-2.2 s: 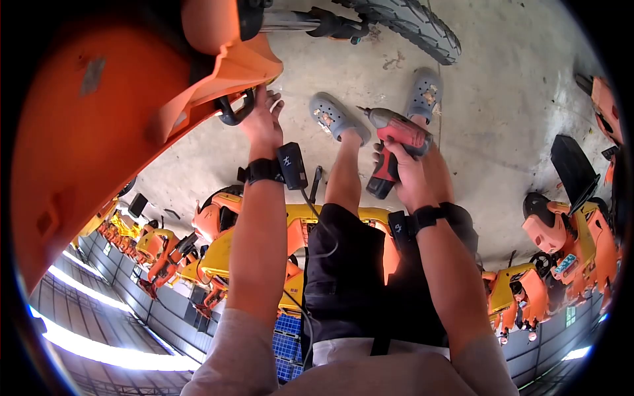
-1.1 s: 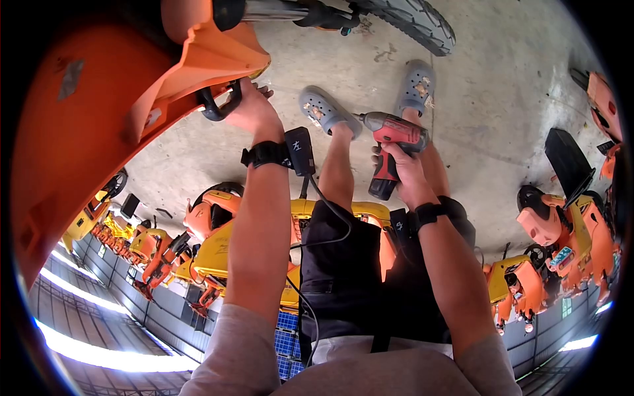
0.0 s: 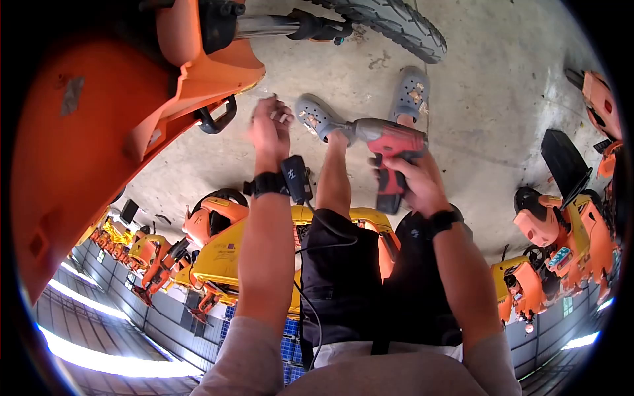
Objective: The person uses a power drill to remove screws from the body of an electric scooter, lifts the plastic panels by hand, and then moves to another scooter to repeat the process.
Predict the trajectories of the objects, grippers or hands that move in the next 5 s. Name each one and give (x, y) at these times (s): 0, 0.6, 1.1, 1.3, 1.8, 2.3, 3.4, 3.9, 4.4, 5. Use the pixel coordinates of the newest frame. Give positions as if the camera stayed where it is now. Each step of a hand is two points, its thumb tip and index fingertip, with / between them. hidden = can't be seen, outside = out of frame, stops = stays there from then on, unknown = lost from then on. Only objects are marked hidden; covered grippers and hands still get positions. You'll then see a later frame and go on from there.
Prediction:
red and gray cordless drill: (391, 146) (358, 116) (305, 95) (303, 97) (301, 99) (300, 98) (303, 99) (301, 96) (304, 91) (320, 105)
left hand: (267, 99)/(271, 100) (264, 137)/(269, 138) (271, 92)/(274, 112) (268, 91)/(270, 114) (267, 97)/(273, 115) (244, 105)/(255, 106) (258, 92)/(255, 106) (261, 97)/(261, 103) (256, 103)/(261, 100) (241, 85)/(247, 92)
right hand: (389, 161)/(386, 146) (342, 132)/(351, 134) (291, 122)/(308, 124) (289, 123)/(308, 119) (285, 121)/(306, 121) (287, 126)/(314, 122) (287, 126)/(308, 117) (288, 124)/(309, 118) (295, 120)/(316, 114) (306, 127)/(323, 123)

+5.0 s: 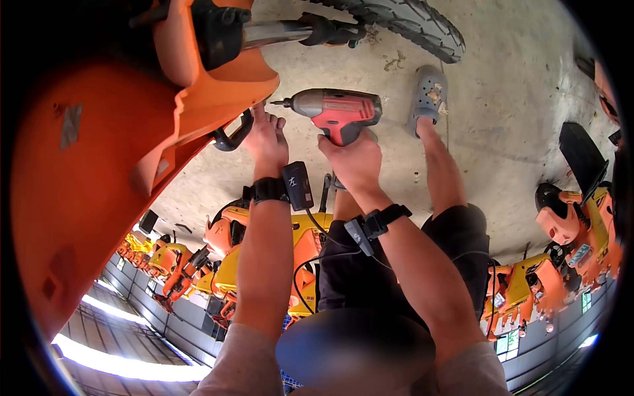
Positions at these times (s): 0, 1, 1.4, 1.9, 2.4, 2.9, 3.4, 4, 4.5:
red and gray cordless drill: (340, 113) (399, 145) (408, 141) (415, 143) (440, 144) (568, 165) (575, 210) (496, 306) (409, 276)
left hand: (255, 96)/(262, 102) (260, 100)/(262, 104) (256, 96)/(258, 103) (256, 106)/(260, 109) (234, 220)/(242, 226) (222, 277)/(221, 281) (245, 301)/(243, 299) (177, 288)/(175, 284) (131, 277)/(130, 273)
right hand: (327, 137)/(344, 132) (385, 163)/(396, 169) (393, 159)/(403, 161) (398, 160)/(410, 162) (422, 147)/(428, 142) (559, 158)/(545, 167) (571, 211)/(565, 205) (473, 332)/(515, 316) (390, 306)/(429, 291)

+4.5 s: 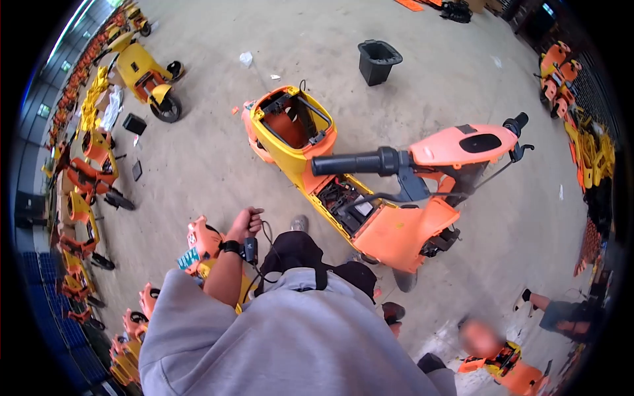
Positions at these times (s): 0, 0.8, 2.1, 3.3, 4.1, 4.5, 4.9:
red and gray cordless drill: (393, 313) (306, 285) (293, 259) (317, 235) (350, 244) stops
left hand: (257, 211)/(261, 210) (244, 133)/(244, 140) (286, 139)/(284, 136) (284, 137)/(287, 133) stops
right hand: (381, 322)/(390, 324) (291, 293)/(294, 299) (285, 255)/(287, 259) (306, 235)/(313, 242) (339, 241)/(342, 243) stops

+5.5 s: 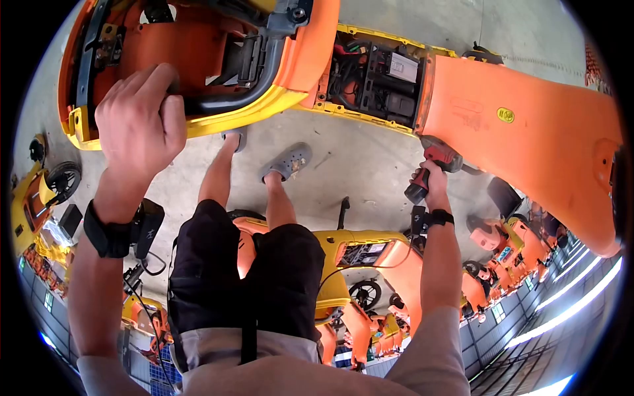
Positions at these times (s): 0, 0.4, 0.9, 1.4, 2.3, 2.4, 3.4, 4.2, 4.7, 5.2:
red and gray cordless drill: (437, 159) (436, 168) (429, 166) (431, 171) (346, 216) (347, 216) (347, 217) (343, 219) (336, 225) (410, 153)
left hand: (166, 91)/(167, 89) (166, 90)/(167, 90) (166, 90)/(167, 90) (230, 143)/(233, 132) (416, 139)/(417, 133) (417, 138)/(417, 133) (412, 134)/(416, 131) (414, 137)/(416, 131) (398, 197)/(405, 196) (307, 205)/(302, 216)
right hand: (424, 162)/(423, 164) (423, 173)/(421, 172) (415, 172)/(415, 172) (414, 171)/(413, 169) (338, 214)/(333, 211) (338, 215)/(333, 211) (339, 217)/(335, 214) (335, 218)/(332, 215) (343, 214)/(346, 210) (395, 159)/(393, 154)

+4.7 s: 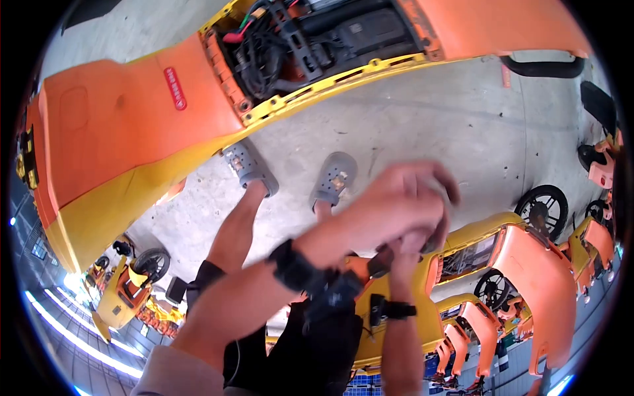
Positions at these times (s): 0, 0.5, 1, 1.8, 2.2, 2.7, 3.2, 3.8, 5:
red and gray cordless drill: (389, 256) (407, 97) (392, 97) (340, 119) (280, 176) (296, 263) (263, 186) (254, 140) (253, 139)
left hand: (434, 211)/(454, 199) (309, 257)/(303, 274) (278, 271)/(272, 285) (257, 259)/(252, 274) (216, 260)/(225, 273) (215, 239)/(227, 234) (258, 181)/(251, 166) (243, 140)/(239, 144) (242, 139)/(238, 144)
right hand: (395, 238)/(403, 227) (383, 129)/(383, 120) (360, 141)/(360, 125) (309, 162)/(316, 140) (255, 208)/(264, 196) (304, 280)/(284, 266) (255, 199)/(254, 192) (241, 155)/(244, 151) (240, 152)/(244, 149)

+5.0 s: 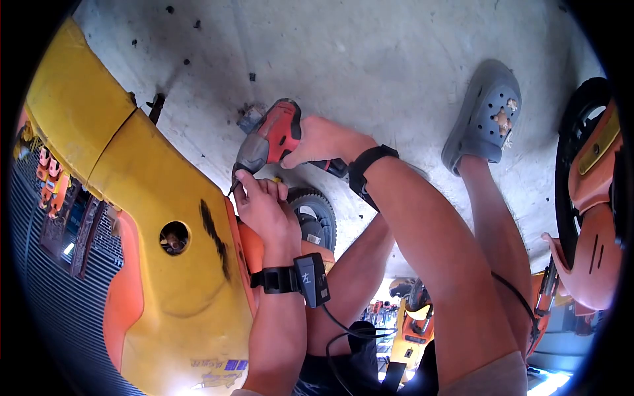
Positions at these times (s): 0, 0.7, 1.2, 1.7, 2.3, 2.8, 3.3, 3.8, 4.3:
red and gray cordless drill: (272, 139) (272, 135) (290, 124) (420, 98) (521, 274) outside hidden hidden outside
left hand: (239, 169)/(254, 174) (231, 172)/(251, 193) (232, 186)/(248, 190) (287, 337)/(324, 364) outside outside (178, 355)/(178, 346) (250, 377)/(254, 369) outside/(280, 393)
right hand: (291, 165)/(308, 148) (293, 158)/(307, 143) (314, 148)/(324, 128) (424, 151)/(454, 113) (509, 313)/(558, 258) unknown

